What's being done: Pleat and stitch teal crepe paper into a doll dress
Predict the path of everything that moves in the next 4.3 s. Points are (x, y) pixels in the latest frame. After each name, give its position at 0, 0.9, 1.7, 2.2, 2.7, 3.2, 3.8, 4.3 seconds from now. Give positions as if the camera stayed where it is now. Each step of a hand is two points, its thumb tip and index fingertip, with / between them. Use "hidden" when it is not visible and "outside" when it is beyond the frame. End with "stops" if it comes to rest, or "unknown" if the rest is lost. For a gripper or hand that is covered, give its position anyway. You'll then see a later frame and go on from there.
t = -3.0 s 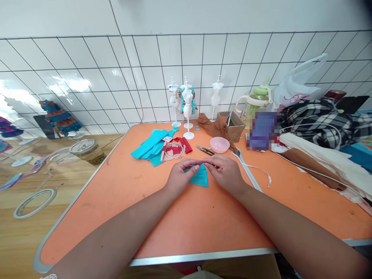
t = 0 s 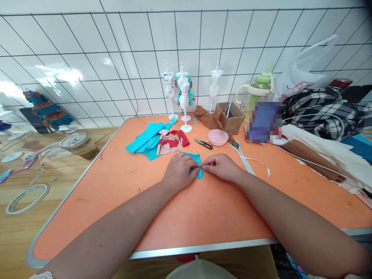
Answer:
left hand: (199, 169)/(198, 169) (200, 172)/(199, 172) (193, 170)/(190, 170) (188, 168)/(183, 168) (190, 165)/(189, 166) (187, 172)/(188, 173) (183, 169)/(183, 171) (181, 169)/(179, 168)
right hand: (204, 167)/(200, 168) (206, 170)/(204, 171) (205, 172)/(206, 172) (203, 172)/(208, 169) (203, 170)/(200, 170) (203, 171)/(201, 170) (204, 170)/(205, 172) (203, 174)/(207, 171)

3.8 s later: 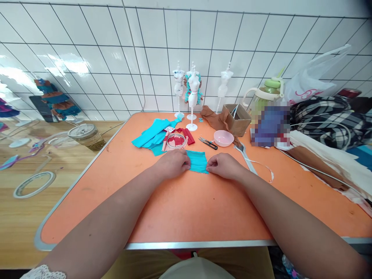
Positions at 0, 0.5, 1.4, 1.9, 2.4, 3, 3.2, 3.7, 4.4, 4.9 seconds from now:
long white tape strip: (265, 166) hidden hidden (261, 165) (268, 166) (210, 166) (210, 166) (213, 164) hidden hidden
tiny white tape piece: hidden hidden hidden hidden hidden hidden hidden hidden (205, 159) (200, 151)
left hand: (188, 166)/(188, 168) (186, 166)/(184, 166) (201, 170)/(199, 173) (199, 162)/(199, 163) (199, 162)/(201, 162) (205, 166)/(205, 168) (206, 167)/(204, 164) (204, 167)/(204, 169) (204, 160)/(205, 165) (202, 157)/(203, 151)
right hand: (209, 169)/(209, 171) (208, 173)/(212, 170) (226, 161)/(231, 165) (248, 152)/(259, 163) (246, 156)/(252, 159) (214, 167)/(218, 167) (213, 167)/(218, 167) (210, 166)/(208, 157) (212, 158)/(206, 161) (250, 156)/(248, 153)

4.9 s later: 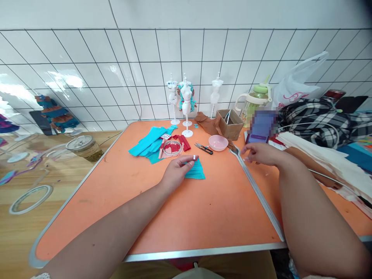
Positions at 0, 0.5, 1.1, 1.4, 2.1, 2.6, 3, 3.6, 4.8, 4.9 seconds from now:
long white tape strip: hidden (266, 172) (242, 158) (229, 150) (259, 170) stops
left hand: (196, 163)/(197, 157) (197, 166)/(198, 158) (197, 164)/(200, 161) (196, 163)/(200, 162) (198, 166)/(200, 166) (193, 163)/(197, 166) (194, 163)/(199, 165) (196, 165)/(201, 165) (193, 163)/(199, 162) (194, 164)/(200, 163)
right hand: (244, 159)/(242, 157) (244, 163)/(243, 159) (243, 165)/(245, 163) (223, 151)/(220, 151) (200, 163)/(198, 165) (198, 165)/(192, 164) (200, 164)/(195, 161) (202, 160)/(203, 161) (212, 142)/(207, 141) (206, 154)/(201, 153)

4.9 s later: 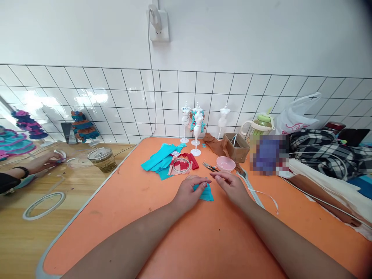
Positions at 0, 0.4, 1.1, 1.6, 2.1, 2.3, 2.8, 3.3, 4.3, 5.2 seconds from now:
small pleated teal crepe paper piece: (206, 192) (206, 192) (206, 192) (206, 192) (206, 192) (206, 192) (207, 186) stops
left hand: (206, 182)/(211, 182) (208, 185)/(212, 185) (208, 184)/(212, 183) (210, 187)/(214, 188) (206, 181)/(210, 180) (206, 185)/(207, 184) (211, 196)/(209, 195) (210, 194)/(208, 194) stops
right hand: (217, 174)/(211, 172) (212, 182)/(210, 182) (215, 181)/(210, 176) (214, 183)/(213, 185) (214, 181)/(212, 182) (218, 182)/(216, 184) (217, 190)/(214, 190) (214, 191)/(213, 192) (213, 192)/(212, 194) (216, 189)/(211, 188)

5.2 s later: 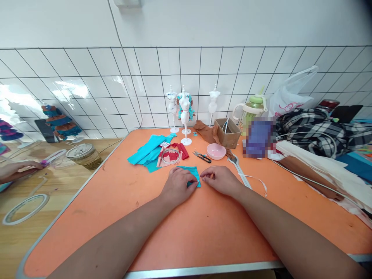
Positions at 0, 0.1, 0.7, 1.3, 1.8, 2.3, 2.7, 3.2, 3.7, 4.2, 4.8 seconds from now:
small pleated teal crepe paper piece: (194, 174) (193, 174) (193, 174) (194, 178) (193, 179) (190, 177) (188, 179) (189, 177) (190, 194) (179, 181) (180, 177)
black thread snips: (203, 157) (203, 157) (203, 157) (203, 157) (203, 157) (203, 157) (203, 157) (203, 157) (203, 157) (198, 164) (205, 166)
left hand: (196, 182)/(196, 185) (196, 182)/(196, 185) (197, 183)/(196, 184) (192, 185)/(191, 186) (190, 186)/(187, 184) (186, 184)/(184, 181) (186, 170)/(185, 160) (192, 174)/(190, 172) (196, 186)/(194, 178) (186, 168)/(184, 163) (185, 164)/(179, 160)
right hand: (205, 179)/(200, 178) (205, 179)/(199, 180) (204, 179)/(200, 179) (205, 184)/(205, 187) (204, 188)/(204, 187) (201, 176)/(207, 178) (198, 176)/(197, 174) (195, 170)/(193, 167) (194, 187)/(192, 177) (205, 170)/(202, 170) (208, 171)/(208, 173)

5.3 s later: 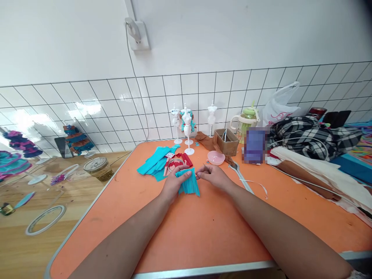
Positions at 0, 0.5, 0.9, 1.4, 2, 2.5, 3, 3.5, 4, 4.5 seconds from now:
small pleated teal crepe paper piece: (188, 183) (191, 187) (194, 190) (188, 183) stops
left hand: (191, 170)/(189, 167) (193, 172)/(192, 171) (196, 178)/(195, 180) (189, 169)/(188, 172) stops

